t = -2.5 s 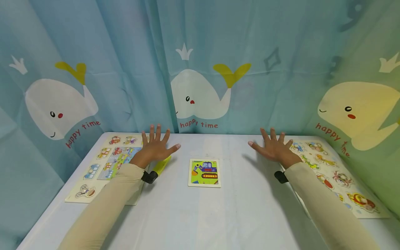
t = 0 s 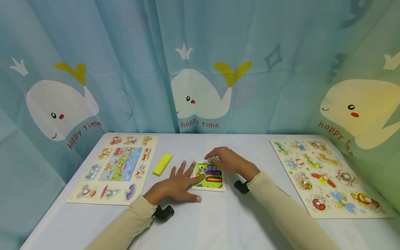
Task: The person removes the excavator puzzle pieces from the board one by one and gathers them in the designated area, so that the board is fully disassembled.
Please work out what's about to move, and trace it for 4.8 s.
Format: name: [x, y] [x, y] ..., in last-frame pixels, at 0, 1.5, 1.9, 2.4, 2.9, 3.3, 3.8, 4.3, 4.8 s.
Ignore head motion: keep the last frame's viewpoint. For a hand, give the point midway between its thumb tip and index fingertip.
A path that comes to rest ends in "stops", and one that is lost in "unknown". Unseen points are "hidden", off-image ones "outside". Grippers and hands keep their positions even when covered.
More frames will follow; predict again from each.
green puzzle corner piece with excavator arm: [201, 169] [201, 169] [201, 169] [201, 169] [201, 169] [201, 169] [201, 165] [210, 158] [225, 161]
right hand: [215, 161] [209, 167] [206, 167] [207, 166] [207, 167] [210, 169] [209, 165] [219, 154] [234, 157]

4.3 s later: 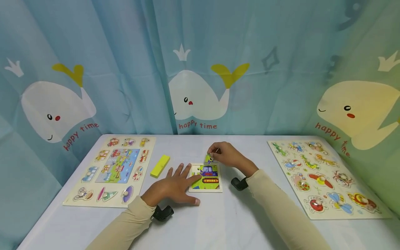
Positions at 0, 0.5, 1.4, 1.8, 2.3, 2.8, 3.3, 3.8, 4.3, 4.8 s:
green puzzle corner piece with excavator arm: [208, 160] [223, 162] [225, 165] stops
green and blue puzzle edge piece with cab front: [206, 169] [206, 169] [206, 169] [206, 169] [206, 169] [204, 169] [203, 169] [203, 167] [209, 162] [221, 160]
right hand: [217, 155] [232, 158] [232, 159] [221, 157] [211, 166] [210, 170] [210, 170] [210, 166] [217, 159] [229, 156]

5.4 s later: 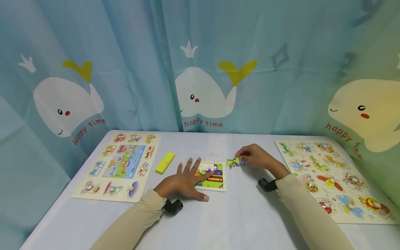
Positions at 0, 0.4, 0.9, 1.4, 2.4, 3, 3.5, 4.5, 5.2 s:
green and blue puzzle corner piece with cab rear: [219, 167] [219, 167] [219, 167] [219, 167] [219, 167] [218, 168] [218, 168] [217, 165] [227, 158]
right hand: [246, 158] [248, 160] [248, 162] [244, 154] [225, 163] [224, 167] [223, 167] [221, 163] [233, 155]

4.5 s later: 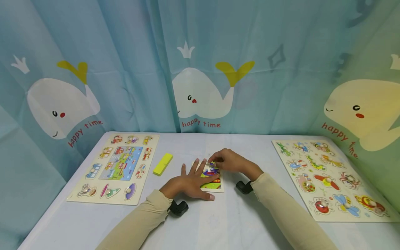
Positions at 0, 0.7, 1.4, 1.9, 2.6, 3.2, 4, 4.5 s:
green and blue puzzle corner piece with cab rear: [215, 166] [225, 159] [242, 160] [251, 165] stops
right hand: [219, 164] [231, 155] [249, 156] [259, 161] [260, 164] [260, 164] [261, 158] [234, 151]

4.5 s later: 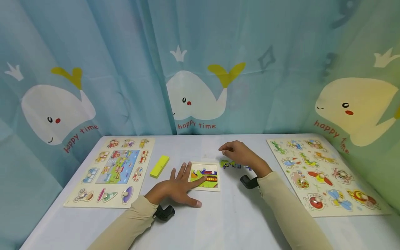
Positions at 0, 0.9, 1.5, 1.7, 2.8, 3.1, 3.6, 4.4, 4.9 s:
green puzzle edge piece with orange bucket: [196, 175] [196, 175] [196, 174] [196, 173] [199, 168] [203, 167] [217, 166] [226, 175] [225, 177]
right hand: [229, 151] [206, 164] [203, 168] [203, 169] [208, 163] [211, 161] [225, 161] [233, 172] [232, 167]

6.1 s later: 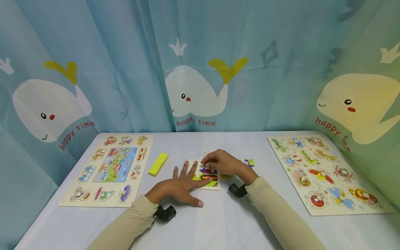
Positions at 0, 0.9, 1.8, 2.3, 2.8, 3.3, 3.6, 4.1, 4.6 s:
purple and orange puzzle center piece: [205, 173] [205, 172] [205, 171] [205, 167] [213, 165] [228, 167] [233, 170] [238, 173] [239, 175]
right hand: [212, 165] [211, 166] [211, 169] [211, 164] [219, 159] [235, 162] [241, 165] [244, 168] [245, 169]

